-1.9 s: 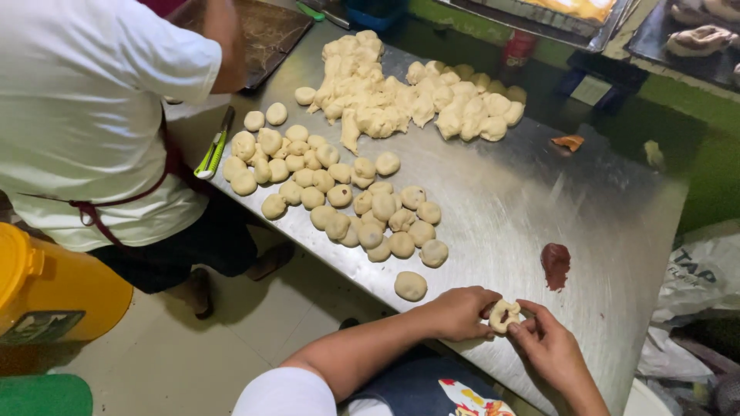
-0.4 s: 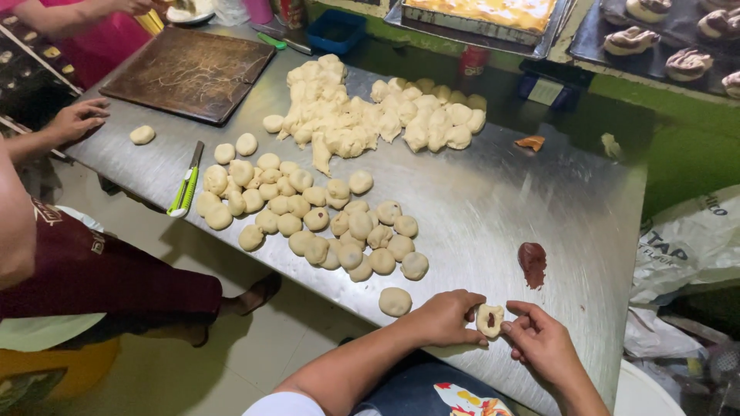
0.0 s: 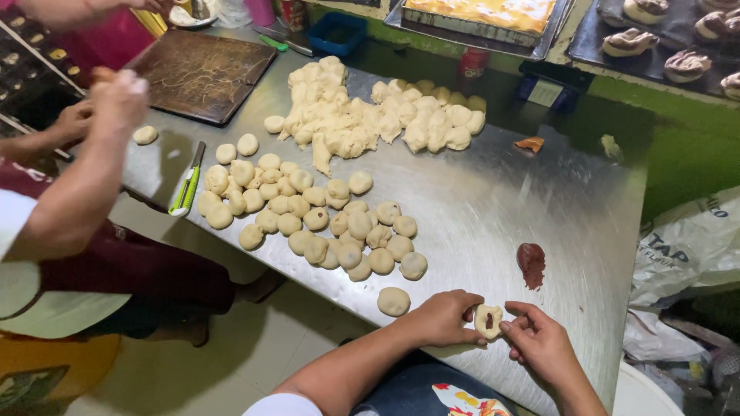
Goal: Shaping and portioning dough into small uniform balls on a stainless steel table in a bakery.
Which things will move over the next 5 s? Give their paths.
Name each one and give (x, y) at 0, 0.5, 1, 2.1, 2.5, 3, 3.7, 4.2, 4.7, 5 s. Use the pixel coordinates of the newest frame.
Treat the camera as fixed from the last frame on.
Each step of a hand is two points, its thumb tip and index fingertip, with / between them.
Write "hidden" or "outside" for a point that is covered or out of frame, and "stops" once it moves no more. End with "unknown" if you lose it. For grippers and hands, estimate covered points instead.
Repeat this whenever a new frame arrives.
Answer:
left hand: (483, 344)/(484, 305) (483, 346)/(475, 321) (487, 346)/(478, 318) (491, 351)/(471, 330) (486, 342)/(480, 311) (486, 343)/(471, 319) (516, 359)/(495, 307) (493, 317)/(496, 310) (485, 309)/(501, 308) (483, 303)/(484, 303)
right hand: (503, 324)/(503, 309) (503, 325)/(503, 310) (500, 329)/(503, 309) (533, 347)/(503, 285) (496, 308)/(480, 275) (585, 286)/(552, 271) (621, 285)/(599, 257) (500, 319)/(495, 312) (504, 324)/(511, 311) (493, 312)/(488, 305)

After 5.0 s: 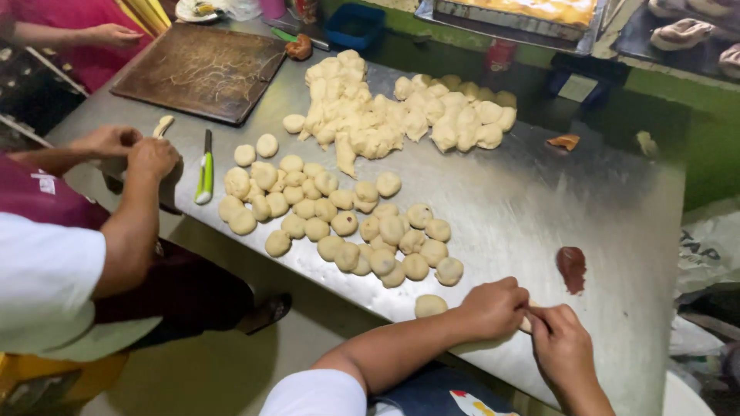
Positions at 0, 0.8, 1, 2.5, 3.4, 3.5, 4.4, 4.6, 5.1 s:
filled dough piece: (527, 318) (525, 316) (525, 316) (256, 129) (256, 129) (256, 129) hidden hidden hidden
filled dough piece: hidden hidden hidden hidden (513, 296) (514, 297) (534, 324) (521, 326) (511, 324)
left hand: (524, 309)/(523, 308) (531, 353)/(535, 314) (538, 311)/(518, 271) (425, 122)/(422, 118) (530, 371)/(539, 323) (523, 368)/(535, 326) (514, 336)/(550, 329) (538, 344)/(531, 335) (517, 320)/(531, 296)
right hand: (534, 318)/(527, 310) (556, 340)/(534, 325) (562, 313)/(548, 302) (558, 311)/(575, 295) (557, 278)/(594, 242) (565, 270)/(601, 246) (524, 328)/(530, 301) (549, 345)/(538, 305) (550, 350)/(537, 310)

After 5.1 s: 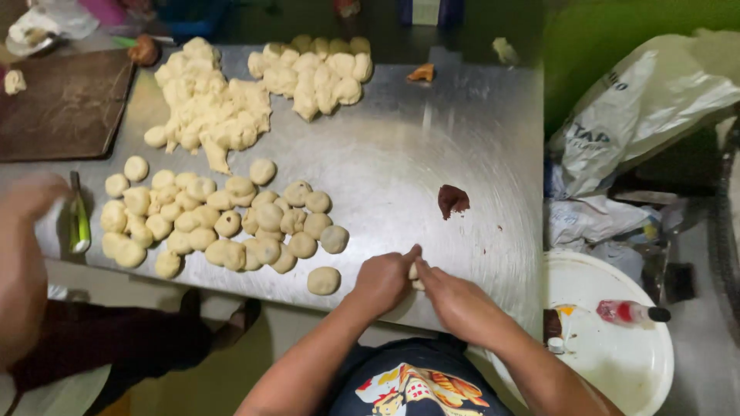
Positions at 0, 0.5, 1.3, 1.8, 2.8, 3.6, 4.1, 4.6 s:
filled dough piece: (415, 275) (421, 262) (421, 279) (314, 235) (137, 164) stops
filled dough piece: hidden hidden hidden hidden (396, 265) (407, 295) (430, 300) (432, 279)
left hand: (406, 273)/(418, 245) (403, 263)/(405, 263) (408, 284)/(414, 269) (200, 133)/(169, 116) (398, 277)/(399, 276) (378, 303)/(405, 293) (397, 330)/(420, 269) (430, 309)/(421, 264)
right hand: (431, 295)/(416, 260) (413, 268)/(413, 269) (426, 204)/(421, 177) (421, 199)/(430, 169) (441, 200)/(448, 203) (418, 299)/(416, 264) (436, 290)/(442, 291) (431, 273)/(440, 260)

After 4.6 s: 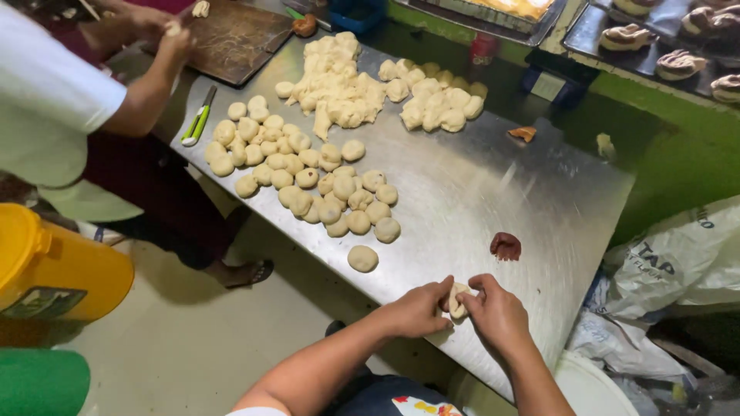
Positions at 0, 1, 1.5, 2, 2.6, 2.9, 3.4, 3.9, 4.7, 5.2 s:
left hand: (447, 324)/(455, 284) (459, 322)/(457, 290) (455, 311)/(456, 285) stops
right hand: (461, 295)/(472, 290) (457, 317)/(465, 282) (465, 306)/(466, 284) stops

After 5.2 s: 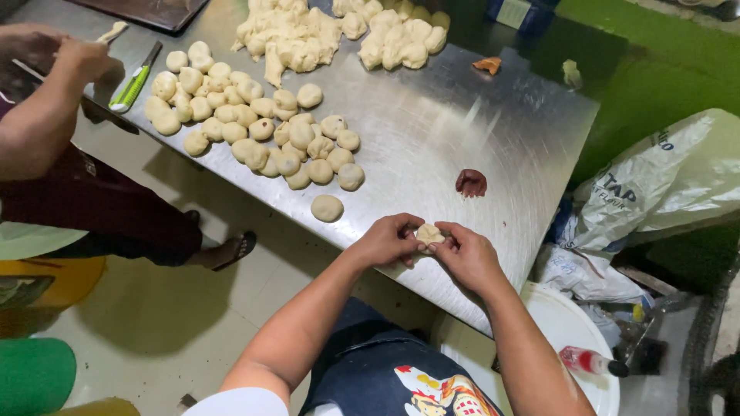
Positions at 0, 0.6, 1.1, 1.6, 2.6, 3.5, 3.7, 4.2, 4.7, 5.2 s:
filled dough piece: (429, 235) (431, 245) (414, 242) (423, 251) hidden hidden hidden hidden hidden hidden
filled dough piece: hidden hidden hidden hidden hidden (403, 204) (401, 204) (394, 220) (407, 237) (415, 224)
left hand: (422, 247)/(424, 228) (425, 246)/(429, 238) (391, 256)/(410, 225) (427, 250)/(424, 220) (354, 32)/(355, 29) (414, 259)/(412, 212) (410, 261)/(417, 218) (365, 230)/(385, 227) (391, 244)/(416, 222) (410, 236)/(416, 220)
right hand: (433, 248)/(436, 227) (437, 248)/(436, 238) (439, 271)/(435, 244) (462, 196)/(464, 178) (450, 171)/(459, 157) (459, 192)/(467, 186) (470, 214)/(477, 212) (392, 240)/(410, 213) (416, 239)/(417, 239) (413, 219)/(418, 219)

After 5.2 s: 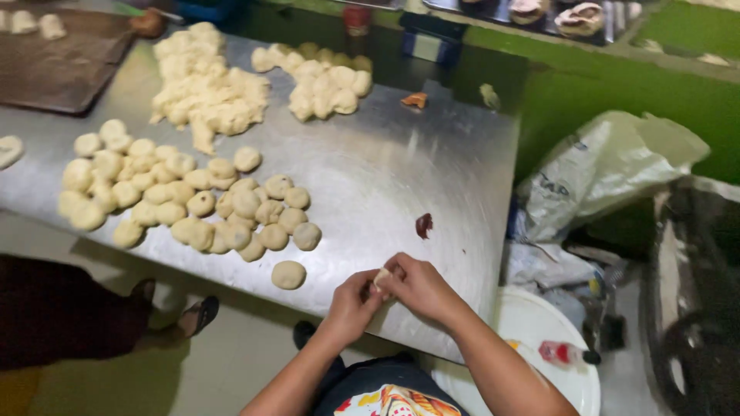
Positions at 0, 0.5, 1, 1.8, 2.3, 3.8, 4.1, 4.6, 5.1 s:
filled dough piece: (383, 281) (394, 292) (139, 98) (115, 99) stops
filled dough piece: hidden hidden hidden (260, 80) (347, 263) (381, 267) (384, 265) (359, 262) (156, 145)
left hand: (380, 292)/(383, 274) (397, 288)/(376, 246) (156, 105)/(115, 81) (246, 77)/(268, 81) (373, 322)/(357, 267) (371, 275)/(380, 240) (378, 271)/(378, 271) (265, 252)/(278, 237) (161, 225)/(161, 210)
right hand: (380, 279)/(385, 275) (422, 232)/(420, 216) (407, 219)/(411, 203) (408, 227)/(422, 203) (412, 230)/(412, 219) (385, 264)/(393, 256) (387, 271)/(388, 270) (363, 261)/(364, 250) (161, 146)/(151, 126)

